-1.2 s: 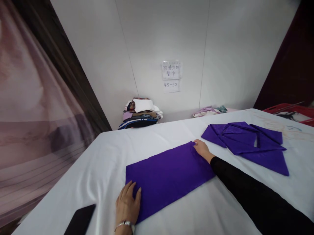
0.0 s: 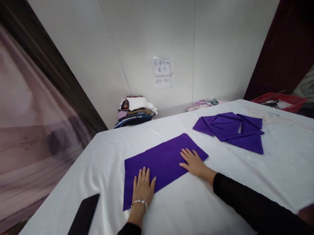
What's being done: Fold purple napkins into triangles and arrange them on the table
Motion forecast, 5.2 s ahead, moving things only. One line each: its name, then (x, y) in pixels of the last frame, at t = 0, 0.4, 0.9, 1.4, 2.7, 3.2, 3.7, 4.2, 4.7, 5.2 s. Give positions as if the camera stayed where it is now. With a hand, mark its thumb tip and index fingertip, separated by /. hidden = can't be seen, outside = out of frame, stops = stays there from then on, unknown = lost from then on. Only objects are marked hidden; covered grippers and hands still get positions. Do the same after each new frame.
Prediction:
left hand: (154, 179)/(148, 169) (163, 173)/(155, 165) (154, 165)/(146, 160) (149, 163)/(141, 159) (176, 152)/(167, 146) (136, 161)/(128, 159) unknown
right hand: (180, 165)/(179, 153) (194, 159)/(193, 149) (199, 162)/(194, 158) (189, 159)/(188, 150) (181, 141)/(183, 135) (182, 141)/(183, 135) (154, 181)/(153, 166) (197, 156)/(197, 147) (200, 157)/(197, 151) (192, 160)/(192, 150)

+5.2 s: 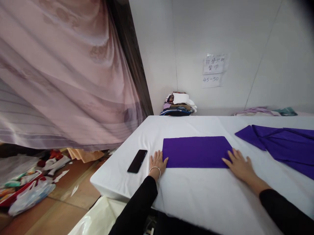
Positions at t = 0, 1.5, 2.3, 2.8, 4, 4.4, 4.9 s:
purple cloth napkin: (197, 151) (197, 151) (197, 151) (196, 151) (209, 147) (216, 149) (217, 150)
right hand: (223, 159)/(225, 152) (182, 148)/(183, 142) (227, 148)/(229, 143) (217, 155)/(216, 147) (234, 146)/(226, 147) (228, 149)/(223, 144) (232, 149)/(232, 143)

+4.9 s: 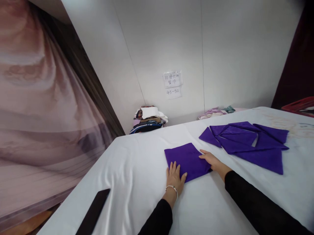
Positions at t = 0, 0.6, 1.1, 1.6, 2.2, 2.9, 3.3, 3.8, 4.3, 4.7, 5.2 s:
purple cloth napkin: (188, 161) (187, 161) (186, 160) (186, 162) (185, 163) (188, 178) (188, 181) (188, 181) (188, 180) (184, 179) (184, 180)
left hand: (185, 173)/(179, 165) (186, 174)/(180, 166) (188, 175)/(180, 166) (186, 184)/(185, 173) (175, 178)/(181, 175) (178, 194)/(180, 183) (180, 188)/(172, 174) (179, 187)/(172, 175) (166, 182)/(163, 174) (160, 168)/(162, 163) (180, 186)/(172, 173)
right hand: (200, 157)/(199, 149) (199, 153)/(198, 146) (191, 171)/(188, 161) (207, 178)/(201, 167) (207, 177)/(196, 171) (188, 202)/(181, 192) (166, 176)/(164, 167) (175, 156)/(175, 150) (200, 163)/(199, 158) (209, 177)/(210, 178) (175, 183)/(171, 171)

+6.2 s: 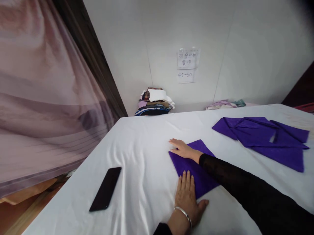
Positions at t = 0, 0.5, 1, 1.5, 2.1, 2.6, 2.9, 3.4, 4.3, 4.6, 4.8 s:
purple cloth napkin: (195, 166) (197, 163) (190, 161) (189, 160) (197, 174) (191, 168) (190, 168) (189, 167) (190, 165) stops
left hand: (207, 201)/(193, 176) (193, 191)/(198, 185) (184, 183)/(189, 175) (198, 179)/(201, 179) (204, 206)/(200, 186) (175, 177)/(169, 165) (172, 180)/(169, 169) (169, 179)/(168, 170) (198, 169)/(193, 157) (196, 167)/(189, 156) (196, 167)/(189, 156)
right hand: (172, 151)/(170, 142) (219, 158)/(214, 153) (228, 178)/(216, 169) (222, 181)/(210, 171) (220, 191)/(212, 192) (194, 156)/(195, 159) (193, 156)/(192, 154) (192, 155)/(191, 151) (193, 155)/(190, 150) (195, 155)/(193, 149) (203, 154)/(201, 149)

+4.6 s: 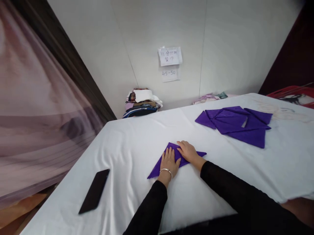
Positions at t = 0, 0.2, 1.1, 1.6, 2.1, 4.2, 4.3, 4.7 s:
purple cloth napkin: (174, 157) (174, 157) (174, 157) (174, 157) (174, 159) (178, 168) (179, 171) (186, 175)
left hand: (179, 158)/(174, 150) (180, 159)/(174, 149) (169, 171)/(164, 161) (154, 181)/(153, 177) (150, 178)/(153, 180) unknown
right hand: (179, 148)/(177, 143) (185, 146)/(184, 142) (177, 161)/(175, 151) unknown

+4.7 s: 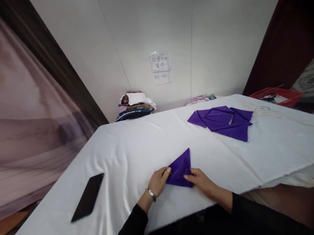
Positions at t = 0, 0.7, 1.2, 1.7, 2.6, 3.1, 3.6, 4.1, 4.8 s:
purple cloth napkin: (181, 171) (182, 166) (182, 164) (181, 164) (179, 166) stops
left hand: (170, 169)/(173, 172) (171, 164)/(171, 160) (168, 164)/(167, 160) (163, 168)/(162, 163) (191, 172)/(186, 156) (190, 175)/(182, 158) (167, 187)/(158, 172) (193, 169)/(182, 154) (192, 168)/(181, 155)
right hand: (185, 177)/(181, 178) (188, 158)/(187, 146) (188, 155)/(187, 144) (188, 154)/(185, 145) (175, 169)/(169, 156) (176, 155)/(173, 147) (176, 157)/(173, 148) (179, 153)/(174, 148) (173, 156)/(170, 147)

